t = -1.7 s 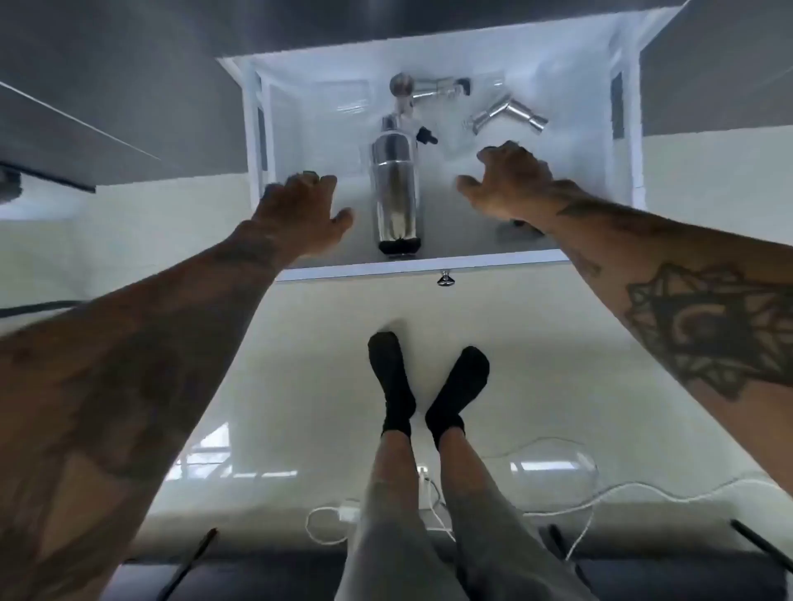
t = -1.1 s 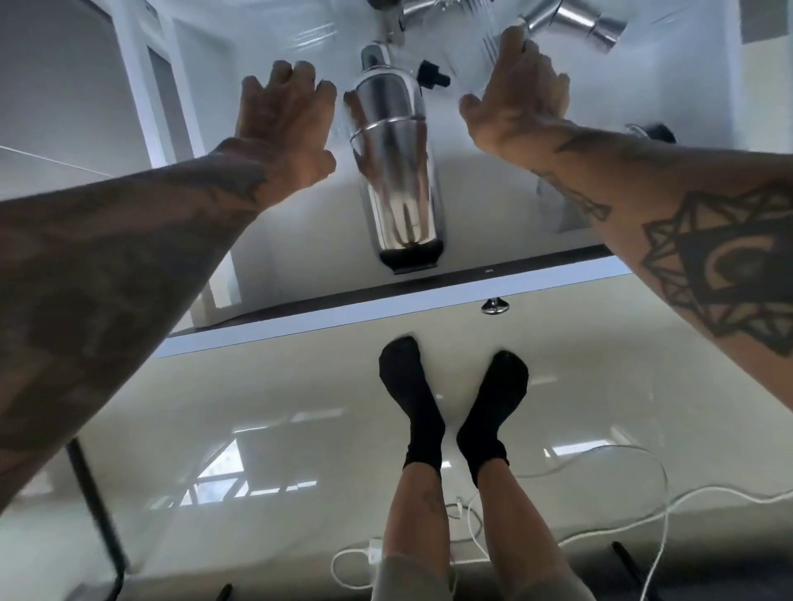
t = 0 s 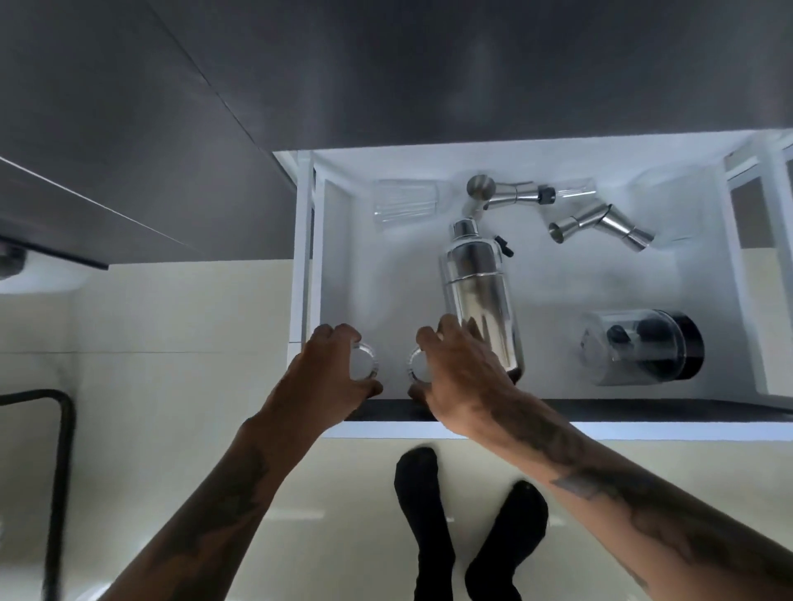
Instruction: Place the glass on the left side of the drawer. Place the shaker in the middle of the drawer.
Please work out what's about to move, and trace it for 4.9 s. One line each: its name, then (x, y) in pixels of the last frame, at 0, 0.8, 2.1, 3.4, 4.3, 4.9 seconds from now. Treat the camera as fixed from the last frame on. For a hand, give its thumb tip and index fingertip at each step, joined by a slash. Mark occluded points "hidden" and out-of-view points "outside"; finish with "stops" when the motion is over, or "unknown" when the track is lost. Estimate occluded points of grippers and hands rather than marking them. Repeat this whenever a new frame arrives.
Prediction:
ribbed clear glass: (423, 363) (440, 370) stops
ribbed clear glass: (406, 201) (406, 201) (364, 301) stops
clear drinking glass: (669, 204) (669, 204) (429, 306) (443, 308) stops
steel cocktail shaker: (481, 297) (481, 297) (481, 297) (601, 355) (605, 356) (572, 359)
clear jar with black lid: (641, 346) (641, 346) (641, 346) (641, 346) (741, 355) (748, 370)
left hand: (384, 387)/(362, 335) (403, 244)/(406, 196) (384, 326)/(361, 278) (549, 355)/(522, 336) (541, 328)/(526, 332) (540, 319)/(539, 318)
right hand: (409, 383)/(414, 333) (604, 245)/(624, 225) (425, 333)/(407, 282) (603, 382)/(570, 324) (712, 389)/(682, 307) (653, 335)/(679, 305)

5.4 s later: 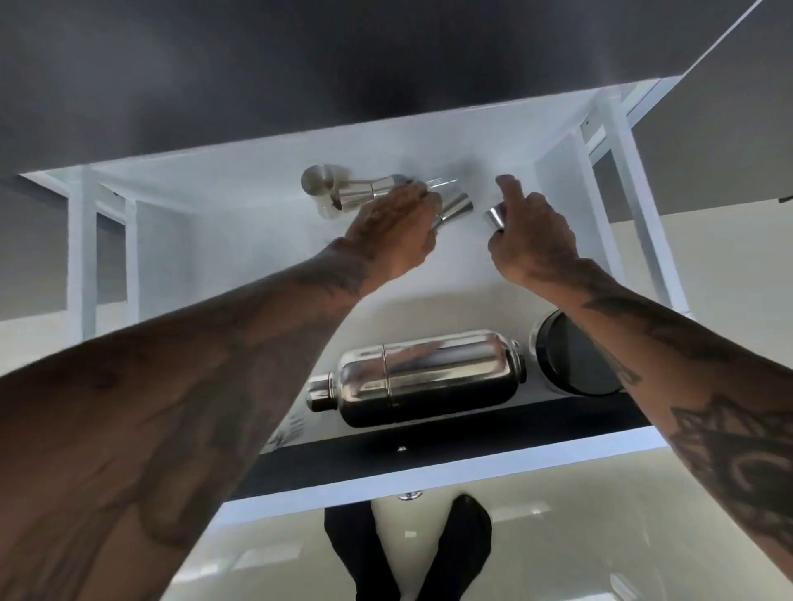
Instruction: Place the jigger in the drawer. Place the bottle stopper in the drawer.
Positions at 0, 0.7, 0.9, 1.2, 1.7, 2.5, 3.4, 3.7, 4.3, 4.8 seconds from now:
steel jigger: (451, 209) (368, 295) (364, 323) (362, 344) (345, 344) stops
steel jigger: (498, 217) (468, 303) (439, 313) (422, 325) (420, 335) stops
steel jigger: (320, 186) (320, 186) (320, 186) (320, 186) (320, 180) (387, 302) (377, 343) stops
steel jigger: (364, 193) (364, 193) (364, 193) (364, 193) (364, 193) (473, 285) (459, 333) stops
clear dropper bottle with black cap: (348, 234) (348, 234) (348, 234) (348, 234) (348, 234) (348, 234) (361, 233) (361, 266) (356, 318) (328, 344)
clear dropper bottle with black cap: (434, 183) (434, 183) (434, 183) (434, 183) (434, 183) (434, 183) (447, 206) (434, 248) (390, 306) (365, 335)
left hand: (431, 224)/(429, 204) (391, 307)/(378, 290) (387, 329)/(374, 319) (388, 340)/(375, 335) (336, 182)/(304, 160) (397, 319)/(399, 281) (348, 246)/(349, 224) (377, 291)/(372, 268) (362, 312)/(374, 288) (336, 307)/(349, 290)
right hand: (498, 234)/(504, 184) (444, 309)/(464, 284) (415, 328)/(446, 292) (396, 345)/(433, 303) (397, 207)/(389, 166) (465, 292)/(461, 269) (459, 218)/(469, 199) (437, 259)/(425, 239) (397, 303)/(395, 291) (391, 308)/(400, 271)

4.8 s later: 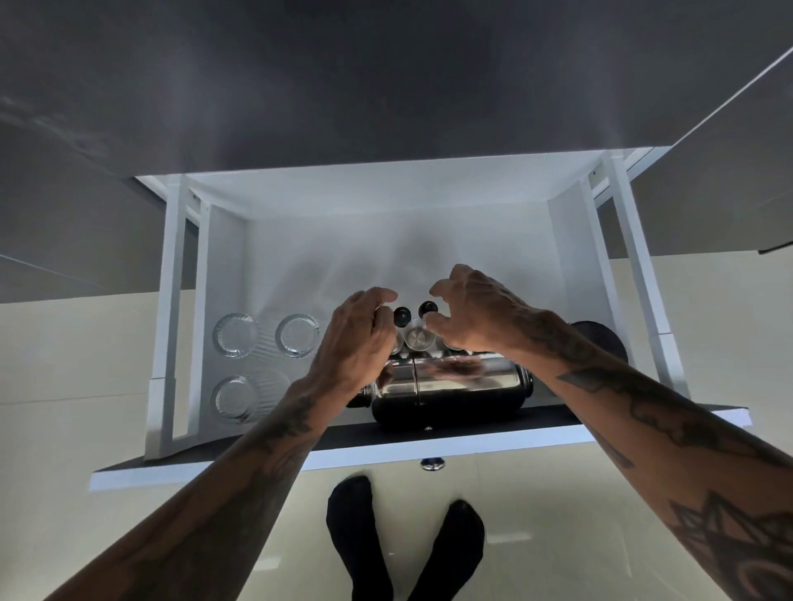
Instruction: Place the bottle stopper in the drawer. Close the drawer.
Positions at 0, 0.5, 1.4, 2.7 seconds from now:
white drawer with dark front: (409, 310) (412, 318) (396, 297) (388, 203)
left hand: (381, 306)/(390, 294) (397, 492)/(387, 435) (401, 437)/(374, 370) (403, 241)/(366, 179)
right hand: (425, 312)/(431, 283) (416, 466)/(422, 422) (410, 417)/(431, 348) (401, 238)/(410, 184)

